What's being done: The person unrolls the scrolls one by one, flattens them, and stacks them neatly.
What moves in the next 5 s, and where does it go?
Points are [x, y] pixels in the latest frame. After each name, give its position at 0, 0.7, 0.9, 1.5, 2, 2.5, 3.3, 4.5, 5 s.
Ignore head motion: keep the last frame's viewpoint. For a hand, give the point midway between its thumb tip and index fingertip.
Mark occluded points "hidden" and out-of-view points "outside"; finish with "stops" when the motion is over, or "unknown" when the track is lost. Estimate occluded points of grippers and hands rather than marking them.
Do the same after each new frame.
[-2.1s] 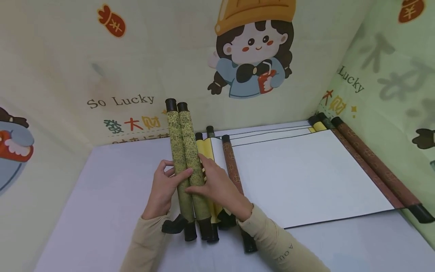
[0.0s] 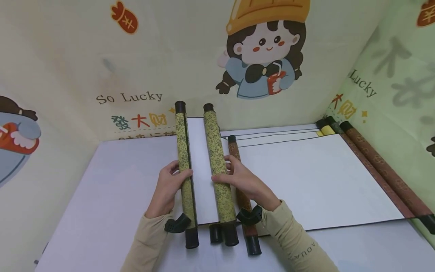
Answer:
green patterned scroll: [201, 171] [202, 166] [203, 165] [206, 163] [207, 162] [210, 160] [209, 159] [215, 160] [219, 161]
left hand: [187, 166] [180, 163] [177, 162] [171, 161] [170, 161] [168, 160] stops
right hand: [217, 167] [222, 164] [225, 162] [238, 154] [243, 151] [252, 146] [256, 143] [269, 136] [274, 133]

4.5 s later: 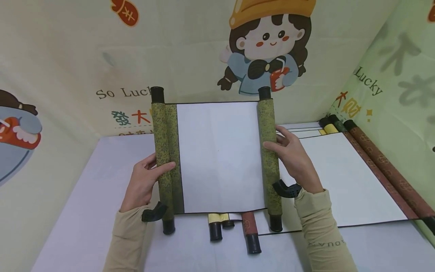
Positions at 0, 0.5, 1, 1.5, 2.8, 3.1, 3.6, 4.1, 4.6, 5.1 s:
green patterned scroll: [216, 157] [219, 158] [220, 159] [222, 159] [225, 159] [228, 158] [228, 158] [230, 159] stops
right hand: [271, 133] [277, 131] [280, 128] [282, 129] [290, 128] [295, 126] [299, 125] [303, 125] [307, 125] [309, 124]

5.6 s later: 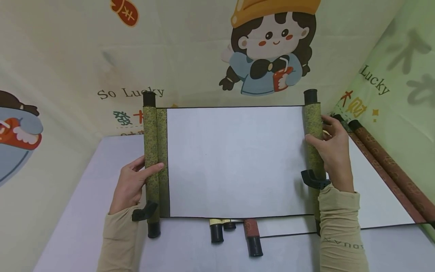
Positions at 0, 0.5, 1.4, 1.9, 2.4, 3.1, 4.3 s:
green patterned scroll: [233, 162] [235, 161] [241, 163] [241, 164] [243, 166] [252, 163] [278, 170]
left hand: [153, 158] [149, 158] [146, 159] [146, 160] [148, 162] [153, 160] [186, 164]
right hand: [317, 124] [322, 123] [336, 122] [338, 122] [341, 121] [350, 115] [367, 122]

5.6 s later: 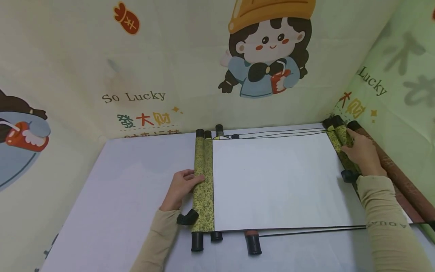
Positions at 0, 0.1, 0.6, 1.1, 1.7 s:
right hand: [351, 137] [350, 138] [346, 140] [342, 146] [342, 147]

